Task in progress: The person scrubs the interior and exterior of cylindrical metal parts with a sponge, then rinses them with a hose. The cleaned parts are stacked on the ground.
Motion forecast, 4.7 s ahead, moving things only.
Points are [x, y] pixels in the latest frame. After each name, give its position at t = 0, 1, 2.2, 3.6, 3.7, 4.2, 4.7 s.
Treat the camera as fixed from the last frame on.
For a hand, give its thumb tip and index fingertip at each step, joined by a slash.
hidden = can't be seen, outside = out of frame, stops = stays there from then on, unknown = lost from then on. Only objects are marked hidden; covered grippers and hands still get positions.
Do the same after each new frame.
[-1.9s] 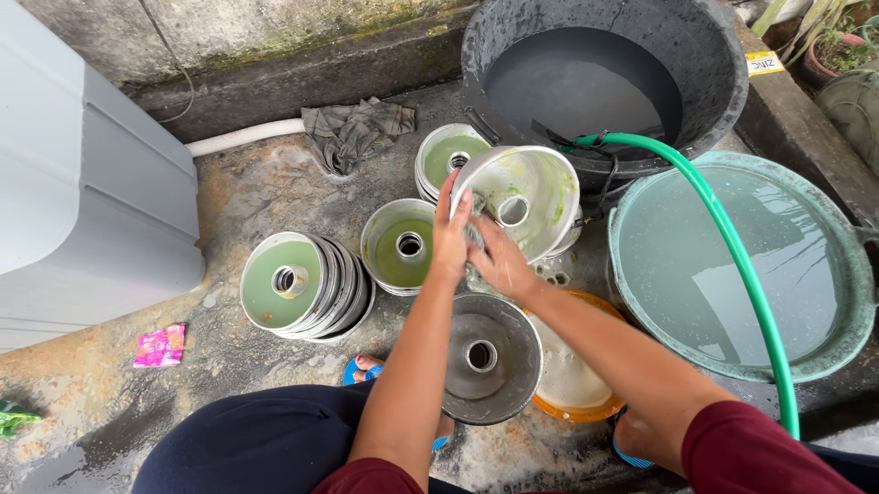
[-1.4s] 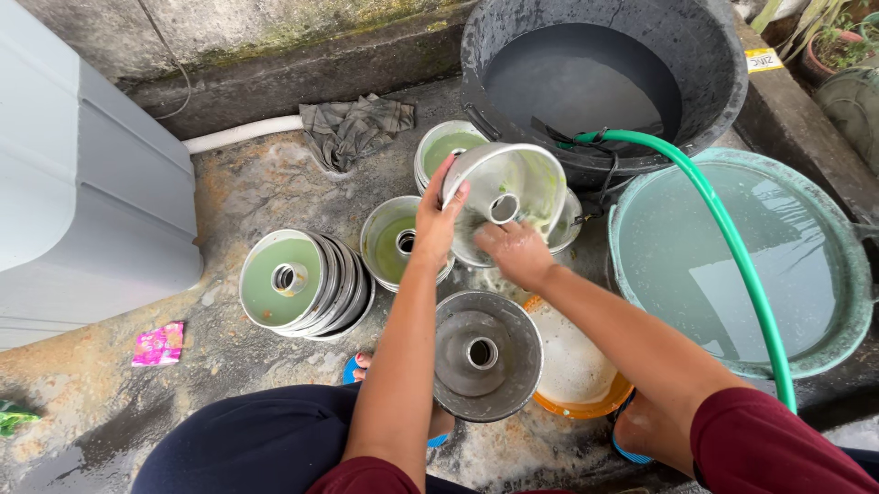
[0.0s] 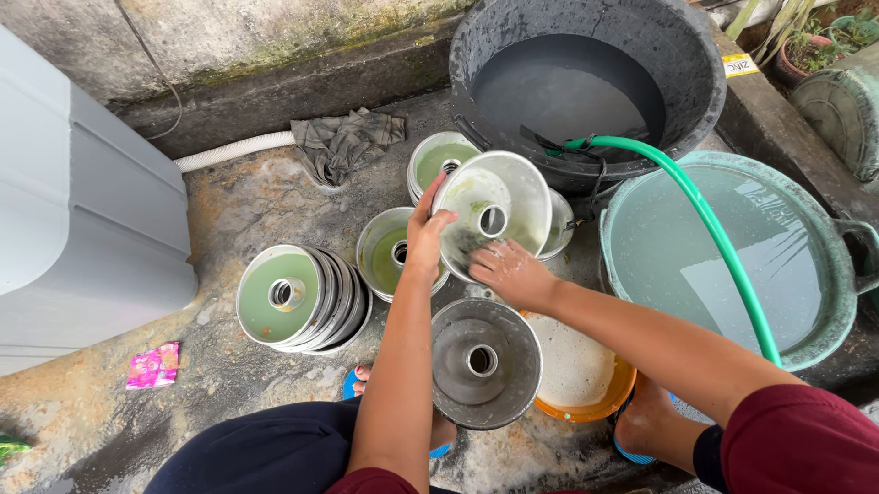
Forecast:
aluminium ring cake pan: [492, 217] [516, 212] [506, 226] [502, 202] [511, 195] [515, 238] [504, 191]
green scouring sponge: [477, 252] [501, 240] [508, 221] [486, 247] [491, 220] [507, 199] [479, 226]
left hand: [465, 218]/[454, 174] [496, 228]/[475, 179] [494, 212]/[472, 180] [476, 212]/[449, 172] [482, 216]/[456, 176] [475, 219]/[474, 186] [474, 210]/[448, 166]
right hand: [487, 277]/[472, 263] [501, 223]/[485, 223] [496, 228]/[492, 197] [482, 253]/[480, 223] [483, 208]/[476, 199] [534, 254]/[505, 227] [470, 216]/[471, 229]

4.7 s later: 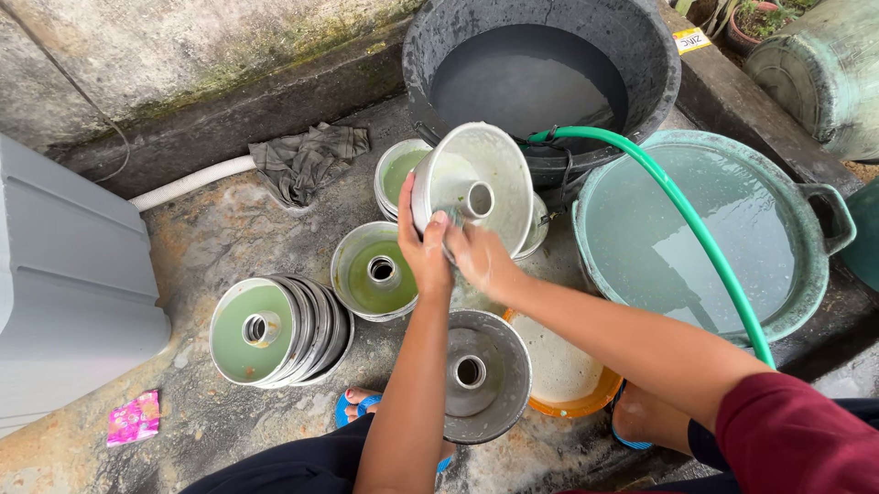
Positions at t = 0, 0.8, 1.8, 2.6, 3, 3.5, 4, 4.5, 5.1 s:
aluminium ring cake pan: [474, 195] [485, 203] [462, 203] [497, 250] [487, 236] [466, 216] [465, 226] [485, 254] [467, 360]
green scouring sponge: [455, 231] [455, 243] [476, 235] [499, 159] [482, 188] [525, 182] [494, 183] [515, 229] [544, 309]
left hand: [445, 218]/[414, 176] [444, 207]/[426, 162] [444, 225]/[418, 178] [447, 202]/[453, 217] [466, 201]/[469, 204] [400, 216]/[407, 208] [438, 209]/[454, 218] [481, 221]/[483, 224] [485, 443]/[468, 421]
right hand: [444, 222]/[448, 234] [463, 270]/[453, 222] [467, 236]/[469, 220] [480, 199]/[481, 179] [471, 221]/[482, 211] [538, 166]/[516, 156] [499, 181]/[482, 159] [492, 208]/[476, 217] [499, 302]/[504, 291]

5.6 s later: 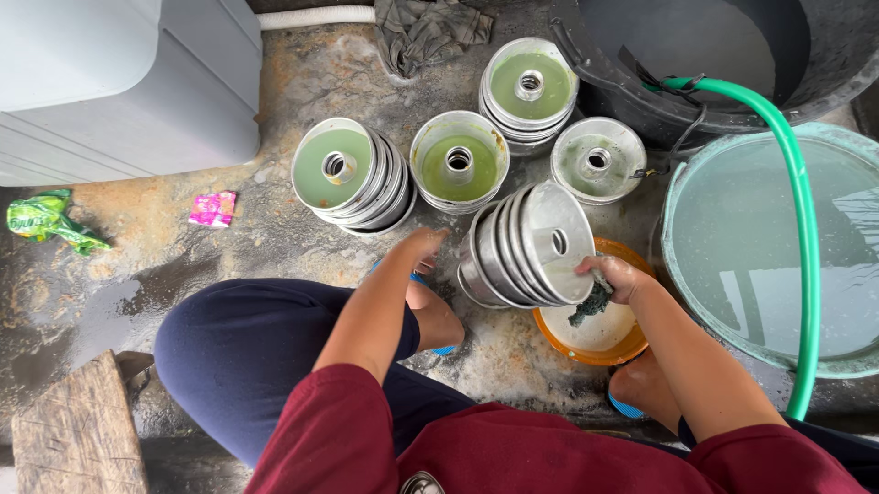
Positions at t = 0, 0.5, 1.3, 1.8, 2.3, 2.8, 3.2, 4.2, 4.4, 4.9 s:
aluminium ring cake pan: [555, 243] [613, 196] [525, 258] [524, 207] [513, 212] stops
stack of grey ring cake pans: [519, 250] [572, 201] [510, 265] [521, 216] [512, 225] stops
green scouring sponge: [592, 301] [642, 266] [600, 281] [599, 247] [569, 159] [513, 190] [524, 150] [617, 203] [592, 289] [592, 289]
aluminium ring cake pan: [459, 159] [459, 159] [460, 158] [445, 124] [450, 133] [456, 141] [456, 95] [547, 117] [529, 83] [469, 92]
green garden hose: [797, 172] [797, 172] [797, 172] [797, 172] [797, 172] [797, 172] [797, 172] [797, 172] [797, 172] [767, 160]
small round metal bowl: hidden [496, 271] [442, 246] stops
stack of green-stained ring pans: [459, 170] [459, 170] [459, 168] [444, 133] [450, 137] stops
left hand: [455, 227]/[442, 247] [457, 265]/[456, 253] [448, 199]/[426, 192] [438, 168]/[430, 163] [418, 136]/[408, 125] [428, 138]/[418, 130] [419, 89]/[412, 83] [503, 91]/[529, 103] [485, 77]/[469, 66] [441, 87]/[406, 105]
right hand: [571, 265]/[560, 267] [630, 232]/[620, 235] [568, 265]/[572, 256] [575, 227]/[584, 217] [554, 174]/[572, 169] [505, 169]/[526, 173] [517, 126]/[537, 122] [609, 155]/[609, 186] [652, 181]/[667, 181] [717, 95]/[722, 91]

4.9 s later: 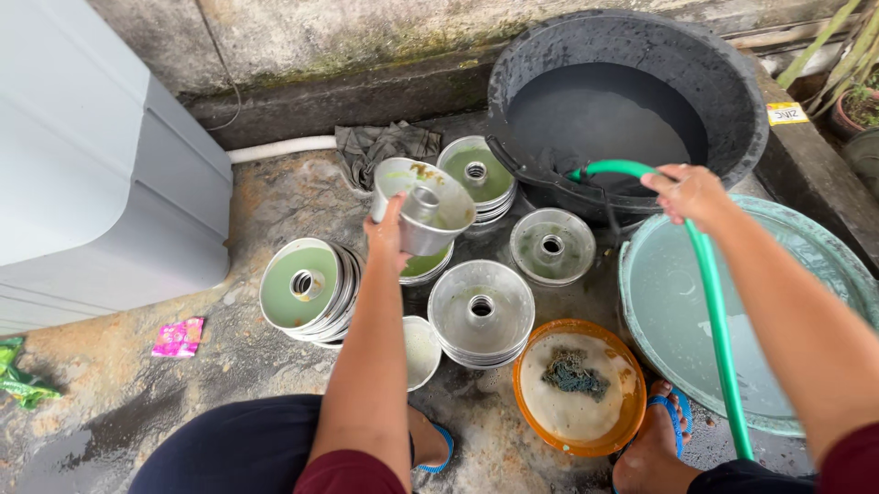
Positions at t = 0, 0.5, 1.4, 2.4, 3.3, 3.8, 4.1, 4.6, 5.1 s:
aluminium ring cake pan: [424, 203] [505, 206] [401, 201] [425, 169] [426, 165] [424, 168] [418, 179] [408, 180] [409, 181]
green garden hose: [696, 233] [721, 201] [644, 229] [643, 237] [648, 237] [657, 224] [646, 231] stops
left hand: [401, 196]/[371, 213] [471, 187]/[461, 196] [420, 198]/[363, 176] [447, 214]/[411, 148] [451, 210]/[398, 143] [451, 213]/[394, 147] [449, 216]/[390, 159] [440, 215]/[380, 162] [442, 217]/[382, 164]
right hand: [642, 179]/[646, 174] [671, 168]/[668, 151] [583, 183]/[585, 162] [574, 187]/[577, 165] [577, 186]/[578, 164] [593, 172]/[595, 148] [581, 182]/[581, 158] [575, 188]/[574, 163] [575, 187]/[575, 163]

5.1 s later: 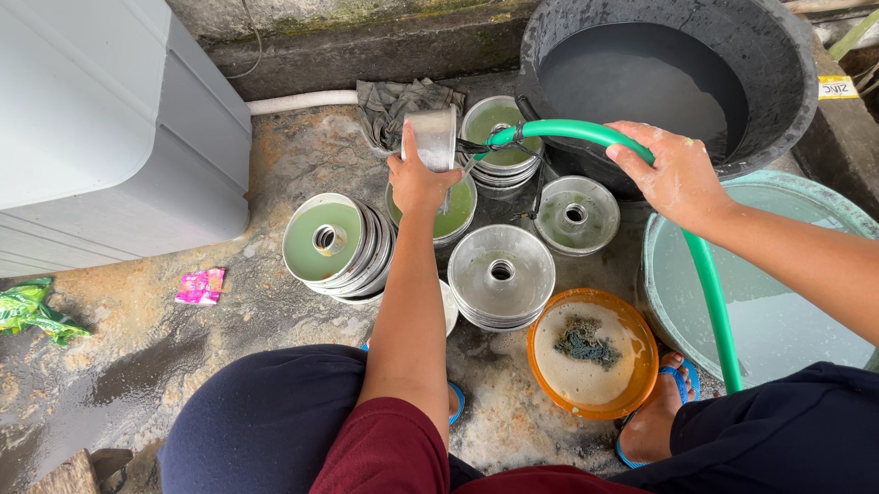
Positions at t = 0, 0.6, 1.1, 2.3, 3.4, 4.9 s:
green scouring sponge: [586, 340] [586, 340] [586, 340] [586, 340] [586, 340] [501, 259]
aluminium ring cake pan: [431, 141] [437, 141] [433, 143] [454, 151] [463, 166] [522, 219]
green garden hose: [681, 206] [687, 207] [778, 190] [819, 207] [735, 227] [739, 222]
left hand: [462, 180]/[404, 121] [466, 182]/[411, 121] [464, 178]/[404, 122] [471, 152]/[411, 123] [432, 152]/[409, 141] [499, 232]/[480, 191]
right hand: [608, 153]/[609, 128] [612, 154]/[614, 129] [680, 150]/[684, 133] [726, 162]/[725, 143] [708, 171]/[721, 129] [489, 251]/[498, 229]

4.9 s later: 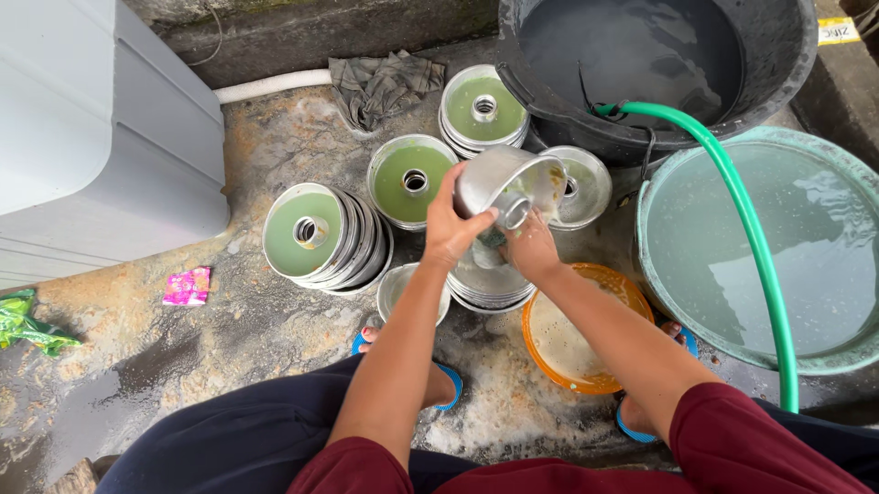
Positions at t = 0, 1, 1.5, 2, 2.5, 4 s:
green scouring sponge: [492, 239] [466, 240] [468, 238] [472, 218] [506, 183] [470, 239]
aluminium ring cake pan: [511, 195] [501, 198] [490, 204] [494, 174] [517, 220] [488, 200]
left hand: [488, 210]/[466, 169] [463, 201]/[442, 170] [455, 203]/[444, 174] [453, 199]/[439, 172] [480, 203]/[469, 180] [447, 193]/[443, 149]
right hand: [480, 230]/[488, 206] [473, 247]/[471, 219] [477, 255]/[469, 244] [465, 250]/[475, 231] [527, 212]/[501, 197] [485, 252]/[463, 235]

